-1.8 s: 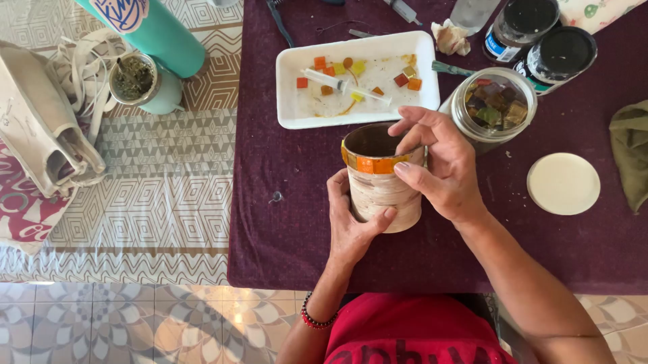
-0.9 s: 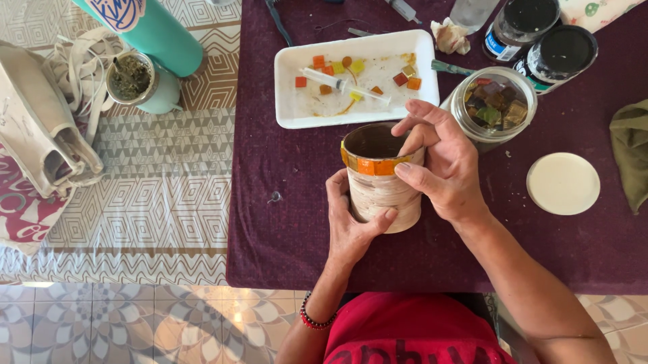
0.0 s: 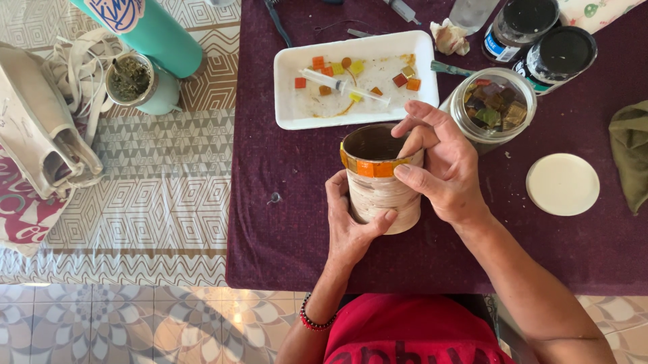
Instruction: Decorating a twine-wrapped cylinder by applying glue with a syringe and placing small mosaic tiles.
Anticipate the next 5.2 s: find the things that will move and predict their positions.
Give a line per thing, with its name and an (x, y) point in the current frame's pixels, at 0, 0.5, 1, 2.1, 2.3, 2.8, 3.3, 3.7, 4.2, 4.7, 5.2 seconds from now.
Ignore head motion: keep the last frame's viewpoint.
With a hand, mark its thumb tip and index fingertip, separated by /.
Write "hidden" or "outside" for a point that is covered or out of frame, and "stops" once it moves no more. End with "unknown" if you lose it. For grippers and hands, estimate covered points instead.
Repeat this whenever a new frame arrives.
right hand: (395, 171)/(408, 105) (394, 175)/(409, 106) (394, 174)/(410, 104) (388, 186)/(401, 112) (383, 188)/(389, 121) (384, 186)/(396, 114) (386, 186)/(402, 110) (387, 185)/(403, 109) (388, 184)/(404, 108) (399, 181)/(406, 112) (398, 179)/(409, 107)

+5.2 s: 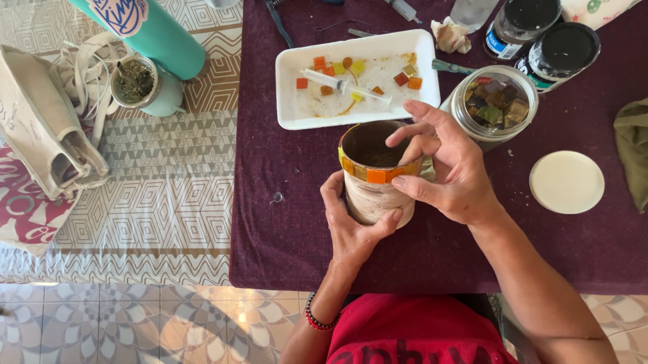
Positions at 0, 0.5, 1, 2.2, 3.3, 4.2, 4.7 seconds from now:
left hand: (398, 214)/(345, 176) (398, 214)/(344, 174) (399, 215)/(345, 175) (400, 215)/(343, 173) (402, 204)/(341, 175) (393, 194)/(339, 186) (393, 197)/(333, 186)
right hand: (396, 177)/(407, 106) (397, 180)/(408, 108) (398, 180)/(411, 106) (394, 183)/(411, 105) (390, 193)/(405, 114) (386, 194)/(405, 119) (380, 210)/(398, 127)

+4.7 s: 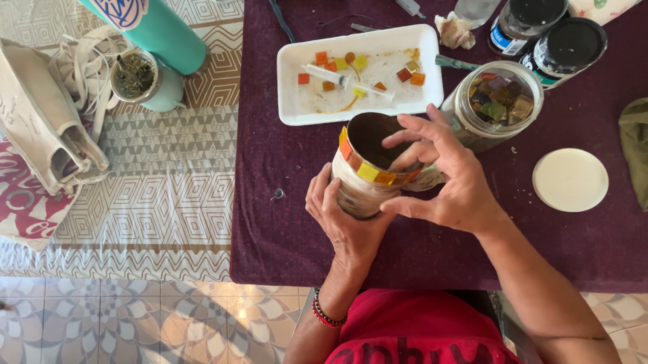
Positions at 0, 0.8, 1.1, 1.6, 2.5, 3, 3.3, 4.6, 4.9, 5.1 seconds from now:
twine-wrapped cylinder: (375, 166) (372, 166) (353, 166) (347, 155) (339, 158) (313, 165) (317, 169) (324, 163) (333, 171) (336, 173)
clear glue syringe: (344, 82) (344, 82) (344, 82) (344, 82) (344, 82) (344, 82) (343, 84) (438, 111) (434, 145) (365, 240)
left hand: (396, 194)/(337, 183) (396, 198)/(333, 186) (373, 207)/(321, 168) (328, 190)/(336, 148) (342, 207)/(333, 166) (343, 203)/(297, 170) (345, 205)/(300, 169) (359, 196)/(295, 166) (365, 206)/(300, 172) (365, 209)/(304, 171)
right hand: (384, 207)/(403, 123) (377, 220)/(424, 109) (421, 214)/(441, 107) (365, 206)/(404, 128) (338, 216)/(400, 158) (380, 158)/(367, 146) (352, 92)/(346, 69) (556, 70)/(499, 53) (556, 178)/(504, 181) (355, 314)/(369, 301)

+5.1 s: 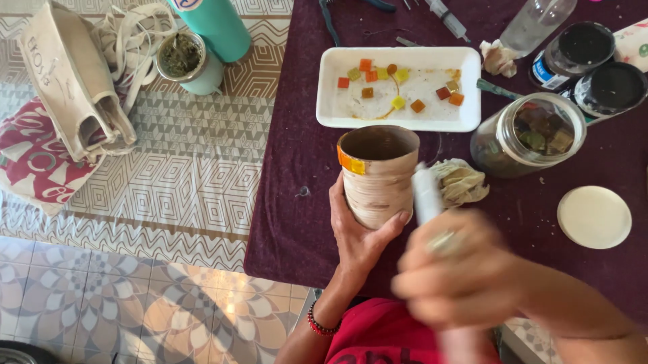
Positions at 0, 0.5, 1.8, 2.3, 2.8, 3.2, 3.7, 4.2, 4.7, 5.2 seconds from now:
twine-wrapped cylinder: (379, 177) (393, 179) (400, 181) (398, 181) stops
clear glue syringe: (437, 243) (392, 239) (397, 233) (395, 236) (403, 235) (406, 236) (403, 237) (410, 235) stops
left hand: (404, 216)/(345, 171) (412, 221)/(355, 169) (419, 225)/(357, 172) (417, 223)/(357, 170) (418, 224)/(357, 171) (418, 223)/(357, 171) (417, 224)/(359, 172) (416, 224)/(358, 173) (415, 226)/(361, 172) (412, 229)/(361, 174)
right hand: (426, 314)/(428, 305) (375, 344)/(368, 310) (390, 340)/(368, 305) (387, 341)/(369, 306) (395, 340)/(378, 305) (400, 344)/(380, 308) (391, 335)/(379, 311) (400, 334)/(386, 310) (400, 340)/(386, 313) (405, 342)/(392, 315)

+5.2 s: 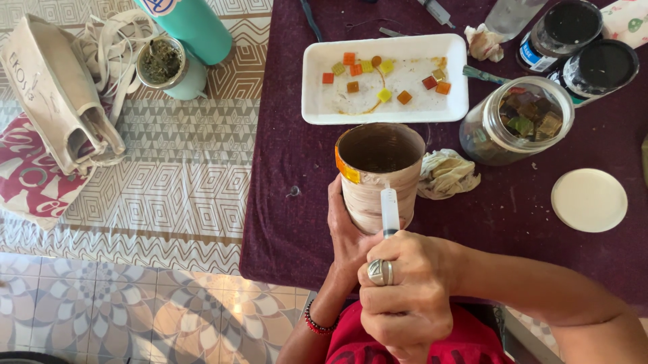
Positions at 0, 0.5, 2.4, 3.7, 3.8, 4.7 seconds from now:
twine-wrapped cylinder: (379, 178) (381, 179) (333, 168) stops
clear glue syringe: (391, 236) (397, 234) (390, 198) (470, 25) (493, 31) (432, 57)
left hand: (398, 224)/(345, 170) (397, 223)/(348, 172) (341, 212)/(320, 201) (366, 206)/(319, 181) (366, 207)/(320, 182) (369, 209)/(312, 181)
right hand: (384, 343)/(375, 314) (395, 348)/(381, 317) (360, 266)/(350, 257) (467, 52)/(460, 20) (481, 57)/(480, 17) (436, 78)/(417, 111)

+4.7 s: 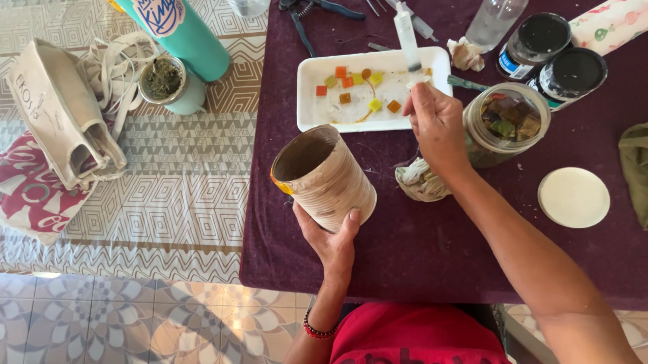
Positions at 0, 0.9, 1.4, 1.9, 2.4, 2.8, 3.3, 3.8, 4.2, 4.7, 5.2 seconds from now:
twine-wrapped cylinder: (324, 178) (324, 178) (327, 177) (334, 176) (337, 178) (339, 177) (327, 177) (336, 176) stops
clear glue syringe: (414, 67) (412, 87) hidden hidden hidden hidden (409, 85) stops
bright yellow mosaic tile: (357, 78) (357, 78) (357, 78) (358, 79) (359, 81) (370, 84) (370, 120) stops
right hand: (417, 86)/(403, 117) (418, 108)/(411, 76) (360, 89)/(352, 73) (353, 85)/(355, 80) (363, 79)/(363, 66) (371, 93)/(370, 76) (374, 109)/(366, 109) (327, 91)/(329, 79) (328, 99)/(331, 86) (333, 102)/(344, 97) (345, 73)/(351, 89)

